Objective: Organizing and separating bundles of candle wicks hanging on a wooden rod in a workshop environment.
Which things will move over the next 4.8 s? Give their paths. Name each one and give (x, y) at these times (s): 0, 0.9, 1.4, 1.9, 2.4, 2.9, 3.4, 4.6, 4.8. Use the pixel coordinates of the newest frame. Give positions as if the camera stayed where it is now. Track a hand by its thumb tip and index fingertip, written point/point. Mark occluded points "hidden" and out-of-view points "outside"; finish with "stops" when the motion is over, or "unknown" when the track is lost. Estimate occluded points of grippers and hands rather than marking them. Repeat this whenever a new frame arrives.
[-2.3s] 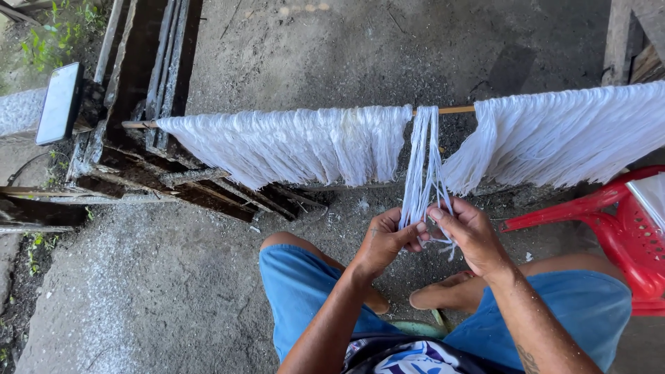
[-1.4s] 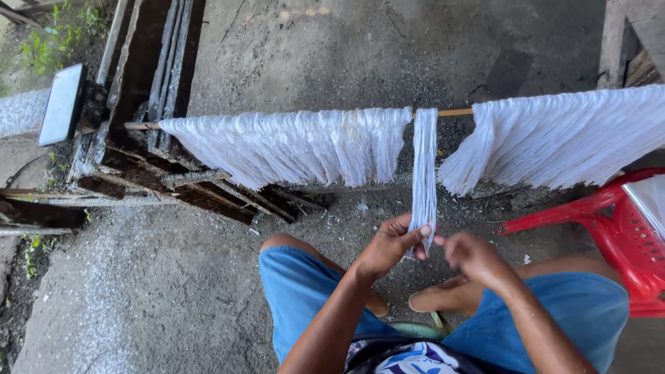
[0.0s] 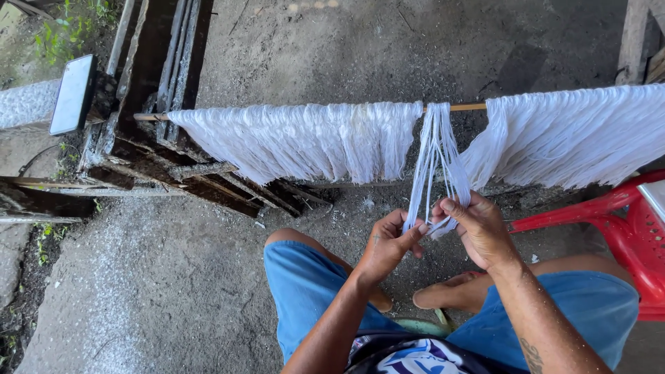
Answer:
bundle of white candle wicks: (435, 168) (435, 166) (434, 169) (437, 170) (442, 166) (441, 173) (475, 168) (414, 148) (417, 154)
left hand: (425, 228)/(422, 228) (429, 230)/(425, 228) (425, 227)/(423, 230) (406, 222)/(411, 221) (403, 227)/(408, 224) (412, 232)/(410, 232) (414, 257)/(417, 251) (404, 125)/(410, 98) (407, 126)/(410, 93)
right hand: (440, 202)/(444, 207) (432, 201)/(430, 198) (436, 198)/(431, 197) (432, 203)/(430, 203) (460, 199)/(453, 200) (429, 210)/(428, 220) (496, 209)/(488, 215) (471, 111)/(469, 112) (435, 123)/(433, 103)

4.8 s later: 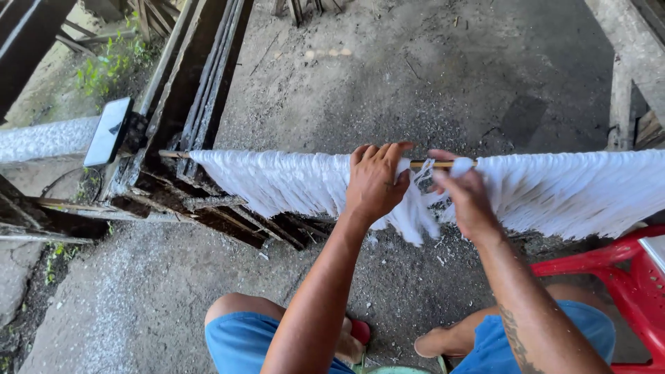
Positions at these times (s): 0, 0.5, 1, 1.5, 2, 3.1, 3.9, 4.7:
bundle of white candle wicks: (457, 177) (463, 190) (455, 194) (452, 216) (452, 226) (447, 210) (448, 218) (443, 217)
left hand: (406, 175)/(409, 146) (403, 177)/(409, 156) (401, 178)/(410, 154) (437, 236)/(438, 213) (453, 235)/(456, 226) (409, 255)/(416, 251) (463, 270)/(456, 272) (442, 272)/(437, 277)
right hand: (431, 174)/(430, 155) (447, 177)/(444, 176) (449, 204)/(439, 216) (442, 244)/(429, 237) (440, 287)/(434, 300) (510, 239)/(502, 240) (471, 264)/(464, 255) (444, 266)/(438, 255)

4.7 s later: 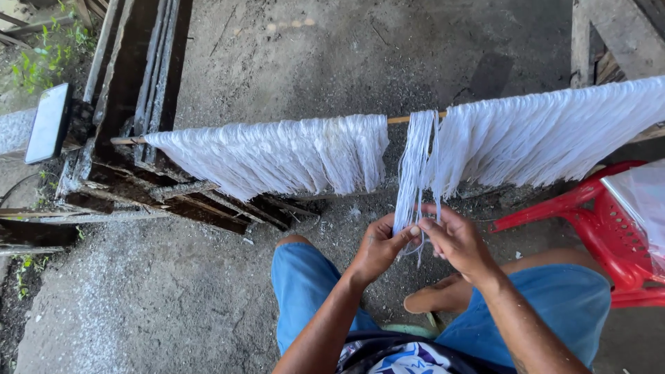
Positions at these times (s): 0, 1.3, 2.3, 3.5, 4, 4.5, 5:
left hand: (421, 228)/(417, 234) (407, 215)/(406, 220) (417, 238)/(415, 237) (430, 209)/(427, 211) (417, 207)/(414, 213) (394, 199)/(394, 204) (399, 204)/(401, 201)
right hand: (423, 223)/(416, 213) (423, 209)/(422, 207) (411, 227)/(409, 233) (416, 229)/(416, 219) (435, 216)/(433, 214) (464, 199)/(456, 212) (453, 224)/(439, 214)

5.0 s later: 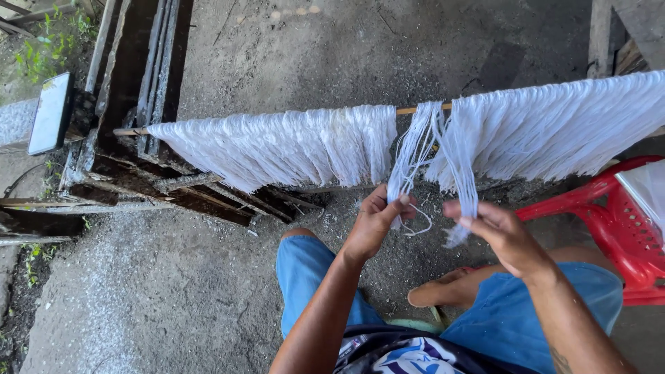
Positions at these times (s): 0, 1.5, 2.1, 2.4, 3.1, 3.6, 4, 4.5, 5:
bundle of white candle wicks: (433, 166) (422, 172) (430, 174) (428, 174) (429, 174) (433, 177) (430, 176) (438, 176) (478, 150)
left hand: (407, 200)/(409, 196) (407, 224)/(404, 214) (390, 222)/(392, 213) (408, 229)/(405, 229) (406, 232)/(402, 233) (397, 238)/(396, 237) (394, 243)/(394, 234) (416, 253)/(415, 253) (372, 154)/(369, 148)
right hand: (463, 221)/(448, 210) (424, 216)/(420, 208) (442, 207)/(436, 209) (413, 221)/(409, 220) (409, 224)/(409, 224) (425, 221)/(423, 221) (422, 226)/(417, 230) (439, 223)/(424, 226) (512, 220)/(527, 200)

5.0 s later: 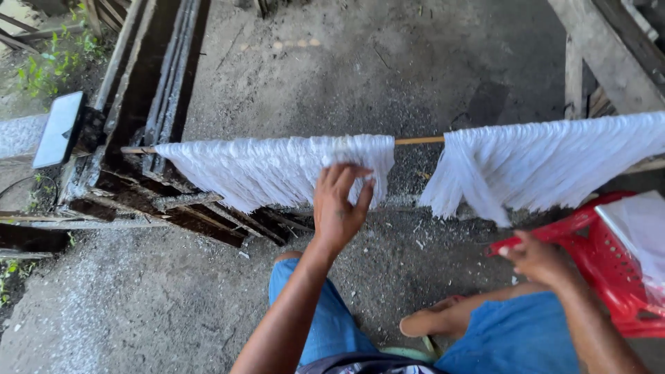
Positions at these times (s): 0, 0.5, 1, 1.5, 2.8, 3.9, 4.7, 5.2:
bundle of white candle wicks: (471, 182) (383, 165) (387, 193) (374, 175) (374, 175) hidden hidden hidden
bundle of white candle wicks: hidden hidden (438, 195) (444, 210) (430, 208) (422, 204) (427, 205) (428, 206)
left hand: (372, 181)/(369, 175) (367, 164)/(375, 136) (380, 171)/(383, 137) (400, 211)/(403, 199) (422, 232)/(437, 238) (421, 238)/(417, 243) (423, 251)/(416, 252) (429, 263)/(422, 262)
right hand: (501, 248)/(515, 230) (394, 154)/(392, 144) (440, 199)/(426, 204) (435, 265)/(421, 277) (450, 225)/(447, 228) (459, 234)/(462, 234) (446, 241)/(441, 241) (431, 252)/(424, 251)

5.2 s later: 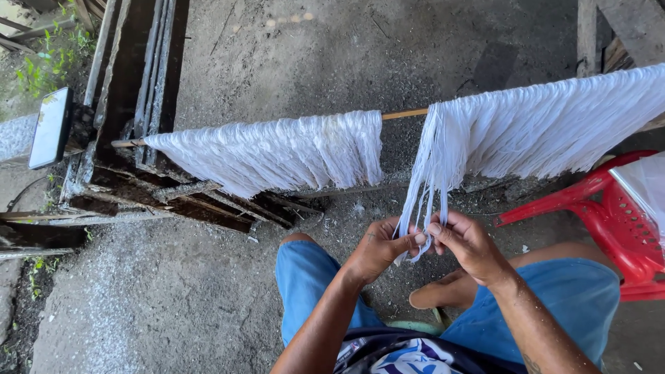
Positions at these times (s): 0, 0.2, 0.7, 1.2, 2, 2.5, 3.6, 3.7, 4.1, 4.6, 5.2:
left hand: (428, 237)/(422, 236) (429, 239)/(423, 239) (429, 236)/(423, 237) (423, 250)/(419, 251) (413, 215)/(424, 231) (426, 246)/(425, 251) (423, 223)/(419, 221) (420, 223)/(417, 223) (423, 207)/(421, 204) (413, 196)/(416, 200) (419, 211)/(415, 217)
right hand: (431, 226)/(424, 225) (433, 226)/(426, 228) (435, 225)/(434, 221) (440, 209)/(441, 215) (463, 203)/(456, 211) (423, 205)/(420, 212) (419, 209)/(418, 209) (421, 211)/(421, 212) (419, 215)/(424, 211) (446, 209)/(450, 210) (420, 202)/(421, 202)

